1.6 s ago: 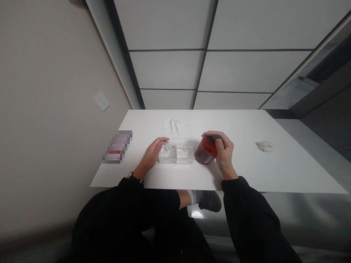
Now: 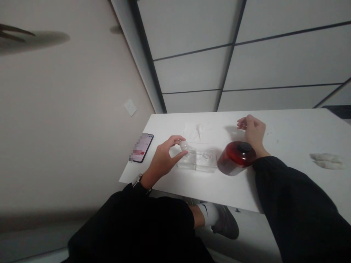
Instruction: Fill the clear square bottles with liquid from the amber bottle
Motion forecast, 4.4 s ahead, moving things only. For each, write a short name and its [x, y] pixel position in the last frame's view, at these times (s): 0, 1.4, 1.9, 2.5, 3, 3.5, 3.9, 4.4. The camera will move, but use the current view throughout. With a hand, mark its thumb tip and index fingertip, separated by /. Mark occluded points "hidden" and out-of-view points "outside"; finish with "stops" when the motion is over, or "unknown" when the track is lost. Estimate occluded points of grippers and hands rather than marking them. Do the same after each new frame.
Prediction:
left hand: [186, 150]/[184, 142] [194, 161]/[188, 150] [194, 162]/[188, 149] [196, 163]/[191, 153] [190, 158]/[188, 153] [188, 159]/[187, 152] [188, 157]/[187, 152] [192, 159]/[189, 150]
right hand: [248, 112]/[238, 122] [240, 118]/[238, 126] [241, 115]/[238, 124] [241, 114]/[237, 124] [239, 115]/[236, 125] [241, 117]/[236, 125] [239, 114]/[236, 125] [240, 114]/[234, 124]

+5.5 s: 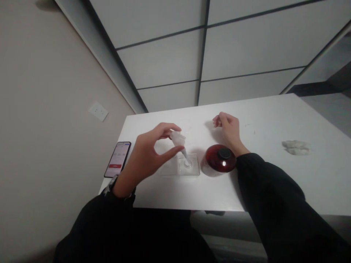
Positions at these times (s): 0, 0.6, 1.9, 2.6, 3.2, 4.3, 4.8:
white pump dispenser top: [179, 140] [185, 159] [186, 162] stops
left hand: [181, 146]/[178, 133] [188, 164]/[188, 157] [190, 167]/[194, 139] [189, 167]/[196, 141] [187, 167]/[196, 142] [188, 167]/[195, 143] [191, 167]/[193, 143]

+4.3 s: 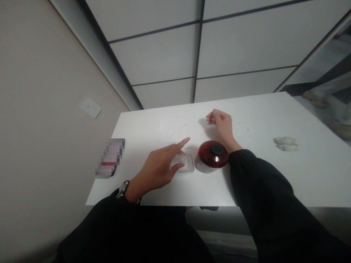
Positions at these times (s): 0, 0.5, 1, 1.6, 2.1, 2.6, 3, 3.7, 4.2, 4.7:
white pump dispenser top: hidden hidden hidden [159, 160] [160, 161] [160, 161] [160, 160] [159, 161] [157, 159] [150, 153]
left hand: [181, 163]/[189, 139] [184, 164]/[186, 139] [183, 164]/[189, 141] [168, 180]/[161, 141] [169, 174]/[168, 159] [169, 175]/[162, 155] [169, 175]/[165, 158] [170, 176]/[164, 157] [162, 165]/[155, 149] [157, 159]/[148, 147]

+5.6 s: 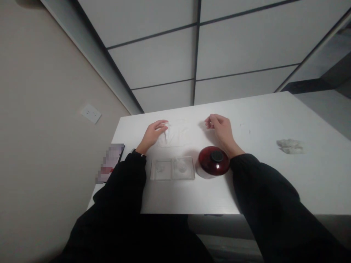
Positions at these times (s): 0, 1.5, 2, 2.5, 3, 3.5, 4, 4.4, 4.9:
white pump dispenser top: [180, 166] [180, 165] [179, 164] [180, 165] [179, 165] [177, 162] [173, 149] [175, 127] [179, 129]
left hand: [167, 127]/[168, 123] [182, 178]/[187, 160] [181, 181]/[181, 155] [182, 181]/[187, 144] [185, 184]/[189, 148] [181, 170]/[178, 155] [177, 153]/[173, 140] [179, 126]/[177, 122] [221, 168]/[240, 165]
right hand: [209, 112]/[206, 123] [209, 112]/[206, 123] [208, 112]/[206, 123] [208, 113]/[206, 123] [208, 113]/[205, 123] [208, 113]/[206, 124] [208, 113]/[205, 123] [208, 112]/[206, 124] [228, 123]/[205, 130]

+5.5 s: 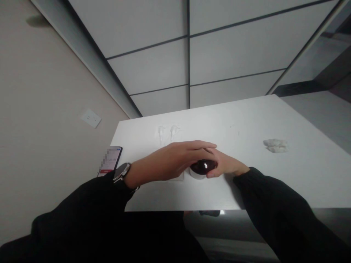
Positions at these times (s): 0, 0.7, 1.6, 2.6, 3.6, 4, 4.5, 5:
amber bottle: [202, 166] [201, 162] [201, 167] [173, 193] [173, 188] stops
black bottle cap: [199, 143] [197, 134] [200, 139] stops
clear square bottle: [156, 169] [156, 169] [156, 169] [141, 178] [132, 194] stops
left hand: [200, 160]/[223, 165] [196, 139]/[201, 135] [164, 163]/[166, 141] [152, 190]/[146, 164] [146, 202]/[150, 163] [146, 200]/[152, 164] stops
right hand: [204, 182]/[186, 153] [206, 183]/[188, 153] [205, 185]/[191, 158] [170, 217]/[165, 178] [165, 211]/[164, 173] stops

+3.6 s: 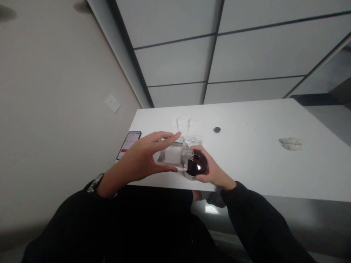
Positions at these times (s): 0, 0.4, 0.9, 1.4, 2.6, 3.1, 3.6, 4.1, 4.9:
clear square bottle: [173, 155] [173, 154] [174, 153] [174, 153] [176, 152] [177, 153] [178, 153] [180, 153] [182, 154]
left hand: [176, 169]/[184, 135] [176, 168]/[185, 137] [175, 168]/[186, 138] [176, 167]/[187, 138] [179, 163]/[185, 141] [181, 164]/[187, 142] [181, 165]/[189, 144] [182, 163]/[194, 144] [184, 164]/[195, 147]

